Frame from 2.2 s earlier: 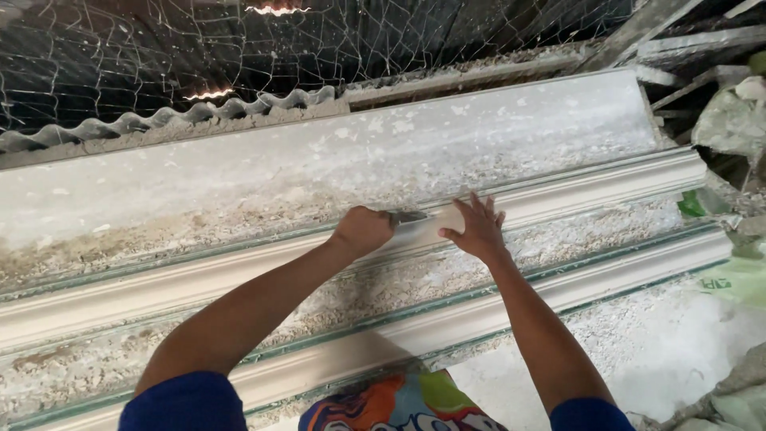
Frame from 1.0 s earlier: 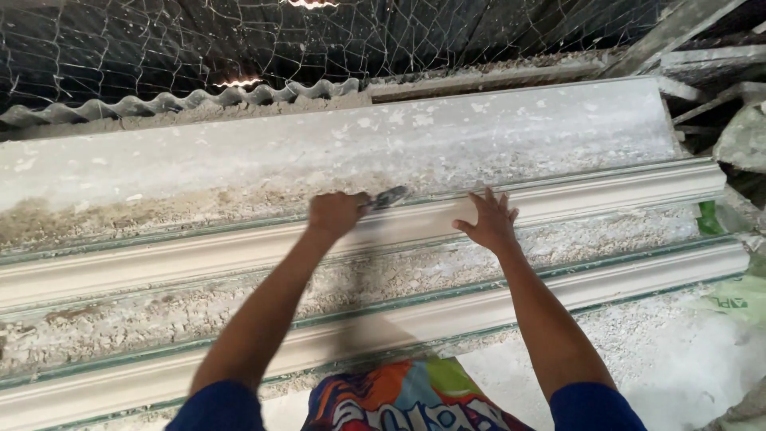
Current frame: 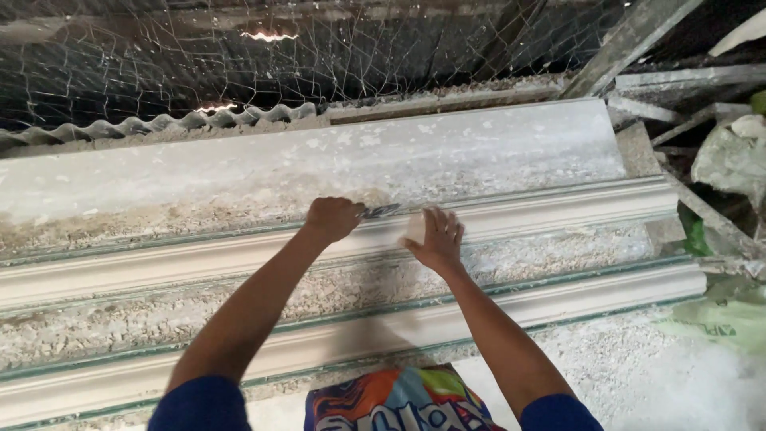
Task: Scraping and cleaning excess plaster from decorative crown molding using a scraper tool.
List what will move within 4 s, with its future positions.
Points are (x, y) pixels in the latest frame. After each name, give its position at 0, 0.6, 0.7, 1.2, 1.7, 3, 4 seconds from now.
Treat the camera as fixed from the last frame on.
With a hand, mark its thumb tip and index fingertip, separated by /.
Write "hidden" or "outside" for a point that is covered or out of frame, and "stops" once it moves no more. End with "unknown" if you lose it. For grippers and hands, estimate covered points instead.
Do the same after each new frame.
metal scraper with dark blade: (371, 212) (367, 222) (380, 222) (408, 215) (410, 213) (419, 208) (356, 207)
left hand: (358, 219)/(358, 213) (342, 228)/(359, 219) (361, 228)/(375, 221) (382, 216)/(399, 209) (384, 215)/(400, 211) (392, 210)/(406, 207) (339, 218)/(340, 209)
right hand: (402, 238)/(424, 206) (458, 233)/(472, 204) (460, 230)/(473, 202) (464, 230)/(476, 202) (465, 230)/(475, 202) (472, 229)/(487, 195) (494, 250)/(491, 243)

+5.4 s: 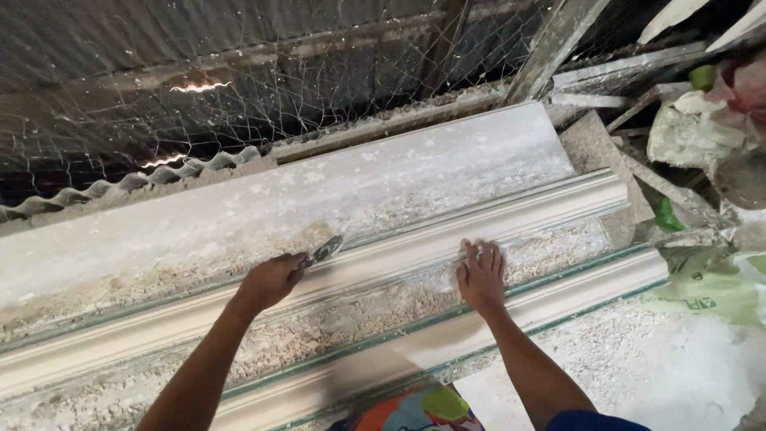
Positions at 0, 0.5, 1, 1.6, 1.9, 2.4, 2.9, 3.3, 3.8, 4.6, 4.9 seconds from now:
metal scraper with dark blade: (318, 254) (355, 242) (389, 229) (394, 228) (406, 233) (398, 237) (431, 225) (441, 221) (299, 246) (288, 261) (391, 227)
left hand: (300, 273)/(305, 259) (342, 256)/(346, 245) (373, 244)/(377, 232) (376, 242)/(388, 233) (379, 250)/(399, 237) (368, 252)/(387, 242) (405, 239)/(422, 229) (417, 232)/(424, 231) (282, 258)/(283, 252) (274, 270)/(282, 260) (384, 237)/(383, 231)
right hand: (460, 264)/(466, 241) (459, 261)/(472, 235) stops

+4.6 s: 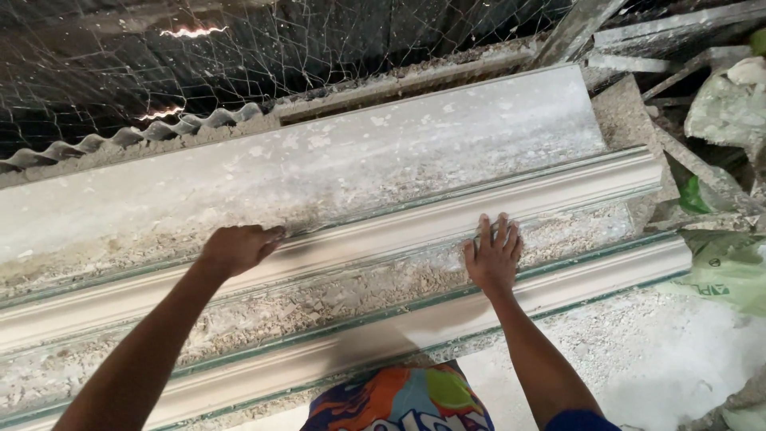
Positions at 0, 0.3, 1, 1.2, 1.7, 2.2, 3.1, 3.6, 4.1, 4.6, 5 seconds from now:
metal scraper with dark blade: (287, 236) (395, 207) (449, 193) (431, 206) (453, 213) (496, 202) (508, 198) (474, 194) (514, 185) stops
left hand: (273, 244)/(282, 234) (388, 217)/(387, 210) (437, 202)/(431, 199) (408, 219)/(419, 206) (429, 222)/(440, 215) (473, 211)/(481, 205) (490, 202)/(494, 201) (464, 199)/(454, 194) (507, 192)/(497, 189) stops
right hand: (468, 240)/(485, 216) (469, 240)/(485, 217) (476, 242)/(491, 218) (481, 243)/(496, 217) (542, 209)/(554, 181) (536, 212)/(539, 183) (547, 206)/(550, 179) (602, 187)/(618, 168) (611, 173)/(639, 161) (606, 184)/(641, 160) (604, 183)/(640, 159)

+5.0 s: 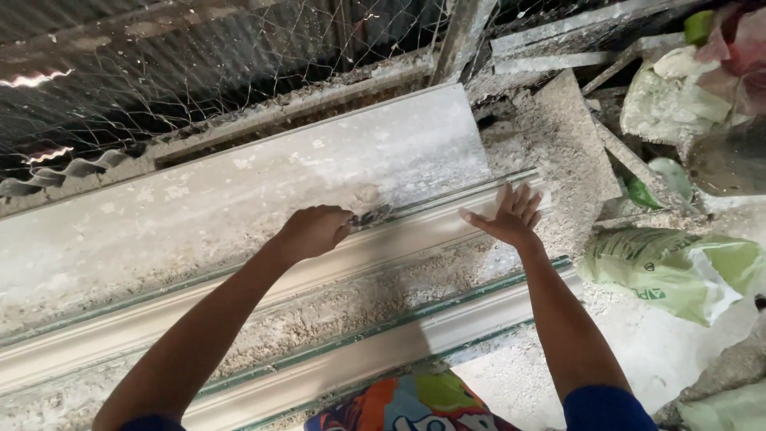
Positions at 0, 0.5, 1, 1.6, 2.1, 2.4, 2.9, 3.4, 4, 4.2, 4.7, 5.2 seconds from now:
metal scraper with dark blade: (364, 219) (391, 213) (374, 218) (385, 222) (394, 207) (387, 219) (437, 207) (371, 224) (377, 226) (385, 223) (412, 202) (408, 211)
left hand: (345, 228)/(347, 225) (376, 219)/(378, 222) (359, 226)/(362, 224) (368, 232)/(376, 225) (380, 209)/(385, 206) (370, 230)/(374, 222) (419, 211)/(413, 217) (351, 235)/(358, 227) (358, 240)/(364, 232) (362, 237)/(375, 230) (394, 214)/(403, 202) (389, 220)/(399, 216)

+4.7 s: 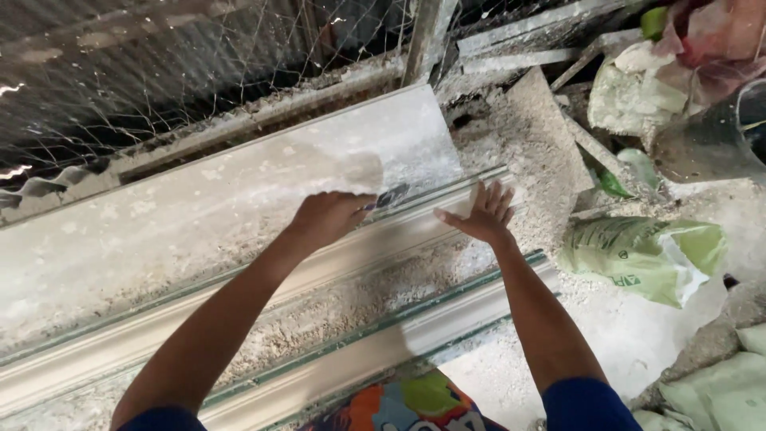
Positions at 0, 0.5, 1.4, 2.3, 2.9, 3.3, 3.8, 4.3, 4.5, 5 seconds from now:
metal scraper with dark blade: (382, 201) (380, 210) (371, 214) (383, 228) (455, 211) (490, 198) (509, 192) (531, 190) (537, 185) (504, 201)
left hand: (364, 214)/(373, 202) (362, 221)/(372, 215) (355, 227)/(362, 220) (363, 241)/(376, 228) (431, 222)/(436, 217) (468, 207)/(472, 206) (486, 196)/(486, 201) (508, 195)/(508, 203) (516, 193)/(517, 203) (492, 205)/(482, 214)
right hand: (436, 211)/(482, 177) (430, 213)/(477, 178) (431, 217)/(476, 184) (438, 227)/(480, 193) (500, 202)/(525, 177) (512, 201)/(533, 172) (516, 201)/(536, 172) (520, 197)/(537, 170) (526, 197)/(537, 183) (520, 205)/(536, 181)

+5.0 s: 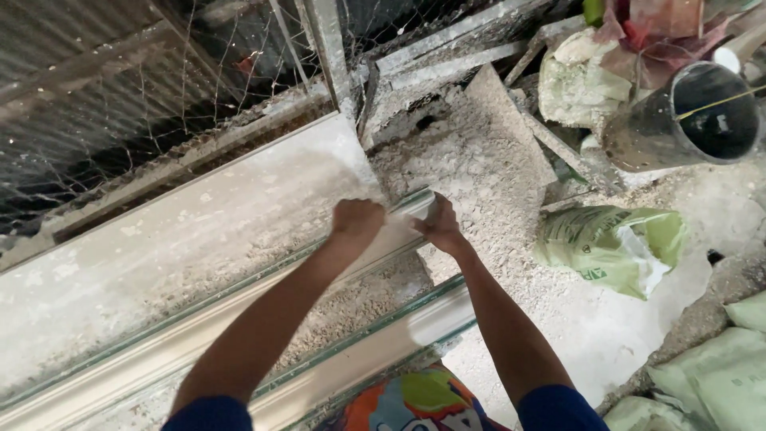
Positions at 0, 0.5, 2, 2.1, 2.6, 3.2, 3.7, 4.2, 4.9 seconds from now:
metal scraper with dark blade: (390, 217) (298, 240) (388, 162) (367, 177) (369, 147) (256, 242) (203, 419) outside outside
left hand: (377, 223)/(370, 231) (284, 252)/(285, 248) (371, 173)/(374, 176) (350, 194)/(357, 186) (363, 160)/(367, 154) (255, 265)/(249, 254) outside outside outside
right hand: (408, 220)/(432, 192) (406, 220)/(433, 192) (390, 221)/(416, 195) (389, 222)/(417, 192) (408, 214)/(430, 191) (385, 201)/(424, 173) (272, 348)/(275, 338) outside outside

